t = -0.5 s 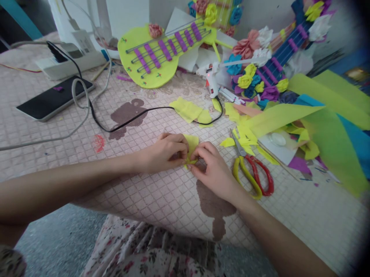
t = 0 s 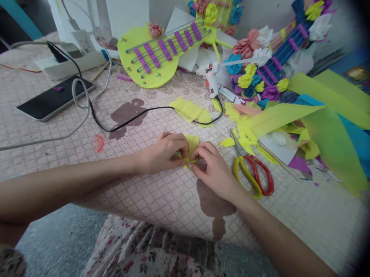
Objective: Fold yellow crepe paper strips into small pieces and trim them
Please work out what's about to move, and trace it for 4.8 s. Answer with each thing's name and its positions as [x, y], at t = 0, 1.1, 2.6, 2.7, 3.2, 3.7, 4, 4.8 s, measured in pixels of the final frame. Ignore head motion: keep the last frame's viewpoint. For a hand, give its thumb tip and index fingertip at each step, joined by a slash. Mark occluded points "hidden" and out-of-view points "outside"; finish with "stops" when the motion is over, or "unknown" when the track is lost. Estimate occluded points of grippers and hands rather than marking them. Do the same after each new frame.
left hand: [186, 161]/[185, 159] [183, 157]/[186, 159] [184, 156]/[185, 158] [184, 154]/[185, 156] [187, 159]/[187, 153] [186, 156]/[186, 151] [181, 156]/[186, 151] [188, 145]/[190, 135]
right hand: [193, 164]/[193, 162] [191, 166]/[193, 163] [188, 164]/[192, 163] [188, 165]/[191, 163] [198, 160]/[195, 159] [200, 156]/[197, 158] [196, 162]/[195, 158] [194, 159]/[195, 157]

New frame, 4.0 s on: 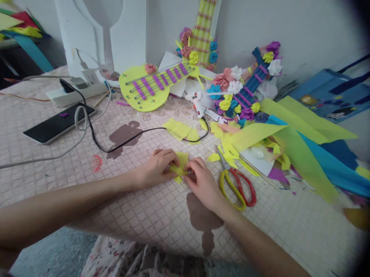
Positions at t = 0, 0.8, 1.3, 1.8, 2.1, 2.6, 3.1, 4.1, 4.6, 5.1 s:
small yellow crepe paper piece: [180, 166] [178, 166] [183, 173] [180, 174] [179, 168] [184, 164] stops
left hand: [173, 172]/[177, 167] [179, 162]/[180, 153] [186, 175]/[187, 165] [172, 181]/[172, 177] [173, 158]/[175, 151] [176, 173]/[184, 162] [174, 171]/[175, 175] stops
right hand: [186, 177]/[185, 173] [185, 175]/[184, 173] [188, 168]/[192, 174] [190, 169]/[193, 157] [187, 174]/[187, 157] [193, 171]/[188, 164] [193, 176]/[187, 176] [190, 179]/[187, 179] stops

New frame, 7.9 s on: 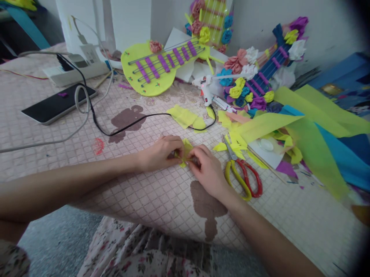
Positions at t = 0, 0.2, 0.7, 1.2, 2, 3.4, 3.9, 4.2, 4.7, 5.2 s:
left hand: [182, 159]/[181, 159] [183, 160]/[181, 162] [180, 172]/[181, 162] [182, 166]/[180, 162] [182, 161]/[185, 156] [183, 141]/[180, 141] [181, 146]/[179, 144] [185, 148]/[183, 148] [182, 163]/[187, 152] [176, 152]/[182, 146]
right hand: [190, 161]/[188, 161] [190, 162]/[188, 163] [186, 169]/[187, 164] [186, 165]/[186, 163] [195, 161]/[192, 159] [193, 159]/[193, 157] [194, 153]/[196, 147] [194, 153]/[196, 147] [199, 149]/[201, 153] [197, 154]/[199, 147]

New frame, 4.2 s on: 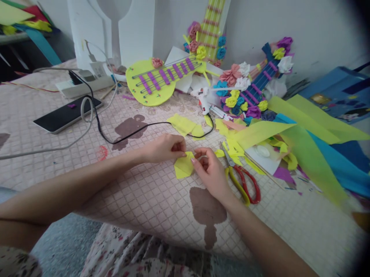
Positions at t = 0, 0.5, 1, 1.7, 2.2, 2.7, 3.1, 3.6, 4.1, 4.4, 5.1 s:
small yellow crepe paper piece: [184, 165] [188, 157] [184, 160] [182, 153] [182, 157] stops
left hand: [184, 155]/[183, 155] [181, 169]/[186, 159] [176, 159]/[181, 153] [176, 152]/[180, 146] [174, 163]/[175, 158] [175, 159]/[172, 161] [172, 158]/[172, 161] [173, 160]/[171, 163] [170, 162]/[171, 165] [169, 161]/[170, 163] [170, 159]/[170, 162]
right hand: [193, 160]/[195, 154] [197, 156]/[199, 160] [196, 161]/[198, 154] [193, 164]/[190, 163] [196, 165]/[192, 167] [193, 169]/[191, 166] [193, 167]/[189, 166] [192, 167]/[188, 168] [192, 166]/[190, 168] stops

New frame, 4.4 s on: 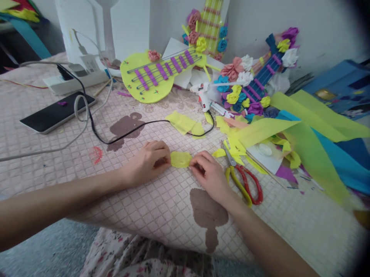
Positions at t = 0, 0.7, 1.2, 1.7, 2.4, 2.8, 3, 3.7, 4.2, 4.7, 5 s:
left hand: [168, 162]/[169, 164] [169, 160]/[169, 163] [168, 160]/[168, 163] [168, 160]/[167, 163] [167, 160]/[167, 162] [168, 160]/[167, 162] [168, 160]/[167, 163] [167, 160]/[168, 160] [178, 163]/[170, 161] [175, 157]/[171, 156] [176, 161]/[173, 154]
right hand: [193, 167]/[191, 169] [192, 167]/[190, 166] [192, 164]/[191, 165] [192, 164]/[191, 166] [191, 163]/[191, 165] [191, 164]/[191, 165] [191, 164]/[191, 166] [192, 164]/[191, 163] [185, 162]/[188, 162] [192, 164]/[189, 164] [192, 164]/[190, 164]

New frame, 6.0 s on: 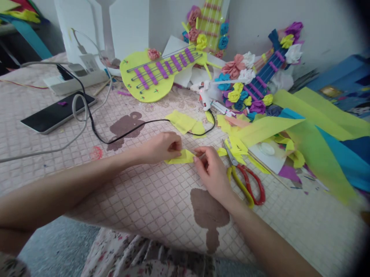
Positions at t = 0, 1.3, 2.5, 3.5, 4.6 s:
left hand: [179, 154]/[177, 153] [188, 149]/[184, 149] [172, 163]/[176, 157] [172, 159]/[171, 161] [173, 160]/[170, 162]
right hand: [197, 158]/[195, 152] [193, 160]/[193, 152] [196, 165]/[190, 165] [195, 164]/[193, 166] [195, 164]/[194, 166]

